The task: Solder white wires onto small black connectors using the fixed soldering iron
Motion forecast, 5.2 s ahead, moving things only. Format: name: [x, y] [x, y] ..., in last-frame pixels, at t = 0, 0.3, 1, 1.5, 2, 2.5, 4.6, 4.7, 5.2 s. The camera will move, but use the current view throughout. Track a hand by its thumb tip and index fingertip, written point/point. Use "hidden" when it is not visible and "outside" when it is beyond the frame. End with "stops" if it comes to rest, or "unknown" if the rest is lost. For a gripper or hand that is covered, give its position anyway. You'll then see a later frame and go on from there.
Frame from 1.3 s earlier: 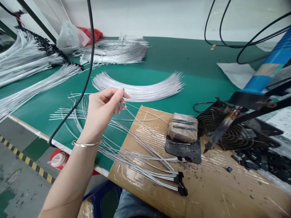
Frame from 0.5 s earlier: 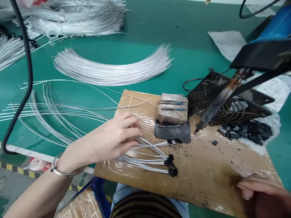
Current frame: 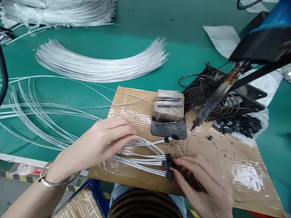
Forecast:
bundle of white wires with black connectors: [77, 143] [76, 145] [84, 149] [86, 151] [84, 151] [87, 153] [79, 151] stops
small bunch of white wires: [89, 87] [89, 87] [89, 87] [89, 87] [89, 87] [89, 87] [93, 121] [94, 123] [100, 124]
thin silver solder wire: [193, 173] [193, 172] [202, 182] [198, 183] [196, 177] [205, 166] hidden [232, 171] [230, 176]
left hand: [131, 139]/[137, 137] [129, 144]/[138, 135] [134, 163]/[143, 161] [133, 172]/[145, 172] [135, 166]/[144, 168] [141, 165]/[149, 138] [136, 137]/[138, 139] [140, 143]/[142, 145] [146, 147]/[141, 152]
right hand: [178, 167]/[176, 161] [179, 165]/[177, 165] [182, 164]/[178, 160] [182, 173]/[180, 169] [180, 165]/[178, 160] [190, 159]/[189, 138] unknown

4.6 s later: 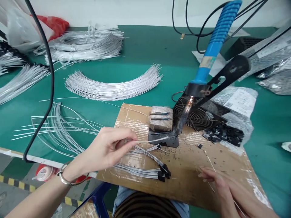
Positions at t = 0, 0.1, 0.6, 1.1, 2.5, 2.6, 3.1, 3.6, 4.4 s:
small bunch of white wires: [105, 132] [105, 133] [110, 134] [108, 131] [113, 129] [116, 125] [116, 129] [113, 144] [116, 136]
thin silver solder wire: hidden [216, 175] [212, 178] [201, 173] [183, 178] [183, 175] [185, 175] [188, 172] [235, 176]
left hand: [135, 144]/[136, 145] [138, 148]/[139, 150] [142, 151]/[139, 156] [137, 150]/[136, 153] [121, 119]/[122, 117] [124, 117]/[126, 111] [148, 158]/[153, 155] [148, 162]/[147, 168] [162, 153]/[159, 160]

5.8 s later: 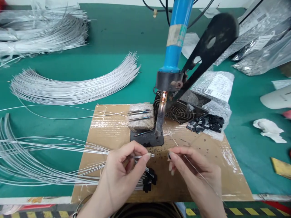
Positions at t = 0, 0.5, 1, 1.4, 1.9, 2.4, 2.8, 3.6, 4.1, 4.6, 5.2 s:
small bunch of white wires: [84, 150] [86, 148] [85, 149] [85, 149] [86, 148] [86, 146] [86, 145] [88, 140] stops
small black connector: [169, 156] [160, 156] [158, 158] [158, 157] [159, 157] [158, 151] [158, 146] [158, 141] stops
thin silver solder wire: [193, 167] [185, 166] [184, 169] [184, 168] [188, 176] [189, 167] [188, 171] [183, 165] stops
left hand: [147, 154]/[145, 160] [149, 155]/[148, 161] [152, 156]/[151, 162] [153, 156]/[152, 163] [153, 154]/[152, 161] [152, 148]/[150, 155] [153, 146]/[151, 151] [153, 139]/[150, 144] stops
right hand: [172, 153]/[170, 153] [163, 152]/[161, 153] [160, 158]/[158, 155] [162, 155]/[159, 155] [174, 151]/[165, 145] [183, 153]/[184, 136] [178, 155]/[178, 163] [171, 148]/[173, 162] [171, 147]/[174, 162] [172, 148]/[175, 162] [172, 148]/[176, 163]

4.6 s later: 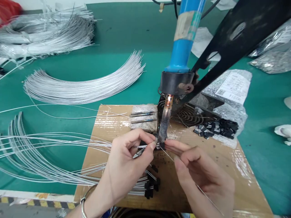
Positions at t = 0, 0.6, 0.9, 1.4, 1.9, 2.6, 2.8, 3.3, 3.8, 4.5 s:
right hand: [177, 155]/[180, 171] [177, 156]/[181, 173] [177, 156]/[180, 171] [175, 155]/[179, 171] [176, 155]/[179, 172] [174, 159]/[179, 172] [175, 159]/[179, 173] [174, 160]/[178, 172] [172, 160]/[177, 171] [172, 165]/[178, 172]

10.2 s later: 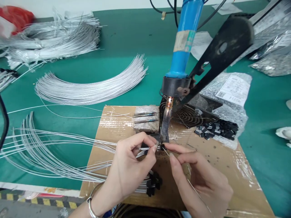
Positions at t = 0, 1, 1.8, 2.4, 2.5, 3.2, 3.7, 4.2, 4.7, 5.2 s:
small bunch of white wires: [95, 141] [69, 143] stops
thin silver solder wire: [186, 179] [206, 158] [199, 182] [178, 187] [180, 187] [194, 186] [206, 186] [196, 192] [178, 192] [182, 184]
few thin white wires: [80, 115] [68, 119] [55, 152] [65, 159] [65, 160] [71, 156] [78, 159] [81, 156] [76, 157] [87, 153]
left hand: [155, 147]/[156, 153] [117, 118]/[121, 114] [120, 145]/[122, 146] [134, 165]/[138, 164] [134, 165]/[140, 164] [134, 166]/[144, 156] [135, 159]/[143, 159] [146, 163]/[138, 171] [143, 164]/[139, 172] [142, 175]/[146, 179]
right hand: [172, 162]/[176, 165] [214, 157]/[201, 154] [193, 171]/[184, 172] [156, 170]/[155, 172] [157, 168]/[156, 175] [172, 168]/[169, 165] [186, 165]/[181, 168] [169, 181]/[172, 175] [167, 185]/[158, 184] [156, 175]/[157, 184]

